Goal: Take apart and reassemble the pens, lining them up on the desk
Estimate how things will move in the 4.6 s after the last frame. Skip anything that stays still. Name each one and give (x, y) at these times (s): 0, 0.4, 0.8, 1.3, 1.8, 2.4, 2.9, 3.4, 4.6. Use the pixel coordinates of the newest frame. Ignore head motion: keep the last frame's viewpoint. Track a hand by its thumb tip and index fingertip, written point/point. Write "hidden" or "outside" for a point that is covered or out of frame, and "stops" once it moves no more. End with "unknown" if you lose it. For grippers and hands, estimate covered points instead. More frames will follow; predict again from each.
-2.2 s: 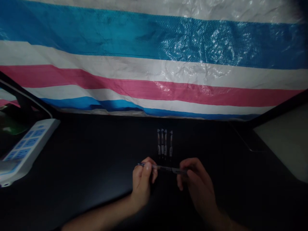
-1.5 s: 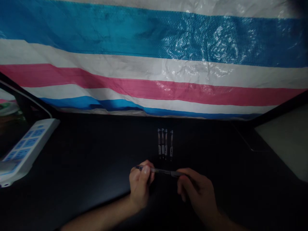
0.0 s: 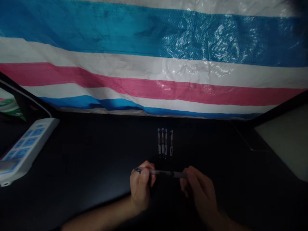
clear gel pen with grey grip: (162, 173) (162, 172) (162, 171) (161, 167) (162, 168) (161, 169) (162, 170) (161, 172) (161, 164)
left hand: (145, 167)/(153, 182) (146, 167)/(153, 181) (145, 167)/(153, 181) (142, 163)/(150, 178) (143, 163)/(152, 176) (142, 165)/(152, 175) (146, 165)/(154, 178) (145, 165)/(153, 181) (161, 159)/(159, 141)
right hand: (187, 170)/(185, 191) (184, 175)/(182, 177) (185, 171)/(183, 178) (204, 169)/(204, 170) (196, 169)/(196, 171) (187, 173)/(182, 171) (183, 174)/(178, 170) (180, 177)/(180, 188) (169, 177)/(167, 176)

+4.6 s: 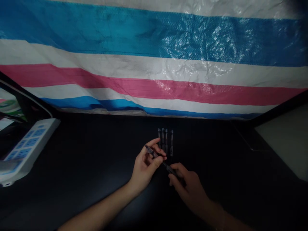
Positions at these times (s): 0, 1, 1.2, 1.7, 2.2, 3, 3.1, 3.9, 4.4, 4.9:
clear gel pen with grey grip: (162, 162) (157, 155) (157, 155) (157, 154) (157, 155) (155, 152) (155, 153) (153, 152) (154, 149) (150, 150)
left hand: (162, 157)/(160, 140) (157, 145)/(153, 134) (158, 145)/(152, 132) (158, 145)/(153, 133) (157, 145)/(153, 133) (156, 143)/(150, 131) (155, 143)/(151, 133) (154, 140)/(150, 132) (154, 141)/(149, 127) (156, 168)/(163, 140)
right hand: (170, 175)/(168, 174) (172, 171)/(168, 169) (172, 171)/(167, 169) (172, 170)/(168, 169) (172, 170)/(168, 172) (172, 171)/(168, 171) (172, 170)/(167, 171) (172, 171)/(167, 171) (173, 167)/(169, 168) (177, 161)/(170, 150)

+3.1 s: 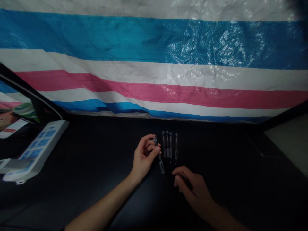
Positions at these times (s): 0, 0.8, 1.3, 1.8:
clear gel pen with grey grip: (160, 158) (157, 157) (158, 154) (155, 154)
left hand: (160, 147)/(155, 137) (158, 145)/(154, 136) (158, 145)/(153, 131) (160, 173)/(167, 144)
right hand: (176, 176)/(172, 177) (177, 177)/(172, 177) (178, 173)/(173, 174) (182, 166)/(175, 154)

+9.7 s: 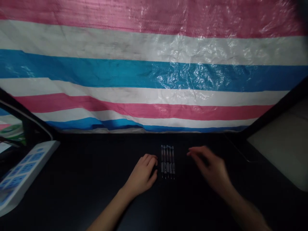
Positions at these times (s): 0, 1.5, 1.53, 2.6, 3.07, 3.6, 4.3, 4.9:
clear gel pen with grey grip: (162, 162) (161, 162) (161, 162) (168, 178) (168, 183) stops
left hand: (155, 170)/(158, 168) (159, 173)/(165, 174) (159, 174)/(166, 175) (165, 168)/(167, 160) (169, 174)/(170, 173) (168, 170)/(169, 169) stops
right hand: (192, 155)/(190, 149) (183, 167)/(181, 170) (182, 169)/(180, 172) (169, 191)/(170, 203) (169, 196)/(168, 207) (169, 194)/(168, 200) (169, 196)/(164, 194) (170, 195)/(164, 197)

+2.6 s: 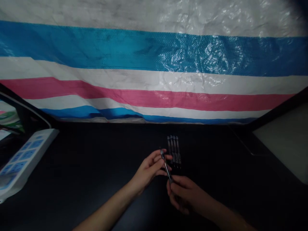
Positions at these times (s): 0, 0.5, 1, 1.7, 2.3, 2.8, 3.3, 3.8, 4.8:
clear gel pen with grey grip: (167, 169) (168, 175) (166, 176) (166, 175) (166, 174) (165, 175) (157, 166) (164, 172) (166, 170)
left hand: (165, 159)/(167, 152) (169, 166)/(169, 165) (167, 162)/(169, 161) (168, 162)/(169, 161) (167, 162)/(168, 160) (166, 161)/(166, 160) (155, 150)/(155, 152) (166, 161)/(162, 162) (167, 164)/(165, 163)
right hand: (168, 182)/(169, 193) (168, 188)/(166, 196) (168, 185)/(166, 190) (168, 187)/(162, 184) (168, 186)/(163, 187) (166, 198)/(166, 196) (169, 211)/(171, 199) (167, 200)/(173, 194) (171, 178)/(170, 187)

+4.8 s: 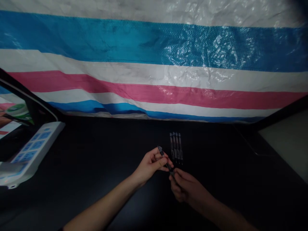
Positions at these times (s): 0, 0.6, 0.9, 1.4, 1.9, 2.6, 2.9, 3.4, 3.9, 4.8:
clear gel pen with grey grip: (168, 164) (166, 163) (168, 165) (166, 161) (167, 163) (167, 162) (167, 165) (163, 164) (163, 164) (160, 158)
left hand: (169, 159)/(167, 158) (166, 155)/(163, 154) (166, 157)/(164, 156) (166, 153)/(163, 153) (166, 156)/(162, 155) (167, 157)/(164, 156) (169, 159)/(167, 158) (167, 156)/(164, 141) (167, 155)/(163, 143) (162, 148)/(157, 137)
right hand: (173, 172)/(171, 181) (171, 176)/(171, 176) (175, 169)/(172, 183) (173, 170)/(171, 180) (171, 176)/(172, 185) (173, 174)/(170, 184) (171, 178)/(171, 193) (173, 170)/(169, 176) (172, 174)/(169, 178) (172, 177)/(168, 182)

